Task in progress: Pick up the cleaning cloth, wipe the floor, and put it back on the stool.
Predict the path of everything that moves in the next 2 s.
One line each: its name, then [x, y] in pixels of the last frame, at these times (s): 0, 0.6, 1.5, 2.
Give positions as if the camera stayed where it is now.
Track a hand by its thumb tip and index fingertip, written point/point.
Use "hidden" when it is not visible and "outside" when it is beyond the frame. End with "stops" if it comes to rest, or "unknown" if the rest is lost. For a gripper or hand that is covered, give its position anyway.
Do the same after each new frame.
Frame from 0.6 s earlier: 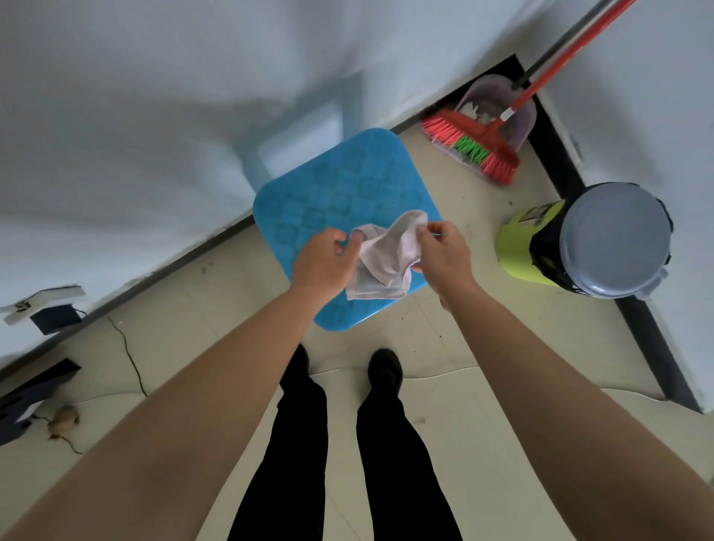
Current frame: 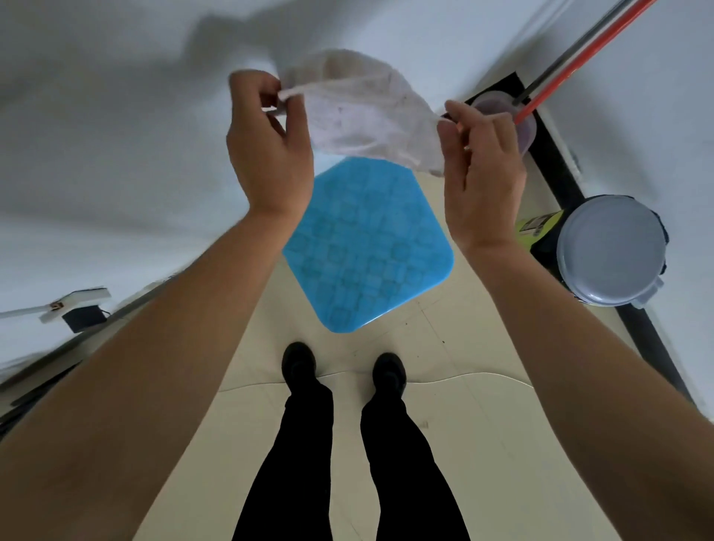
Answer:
white cleaning cloth: [359, 112] [342, 275] [356, 261] [352, 233]
left hand: [289, 96]/[277, 95] [312, 322]/[304, 321] [314, 303]/[314, 301] [307, 244]/[283, 220]
right hand: [455, 124]/[456, 108] [418, 296]/[407, 290] [430, 293]/[419, 282] [398, 225]/[429, 214]

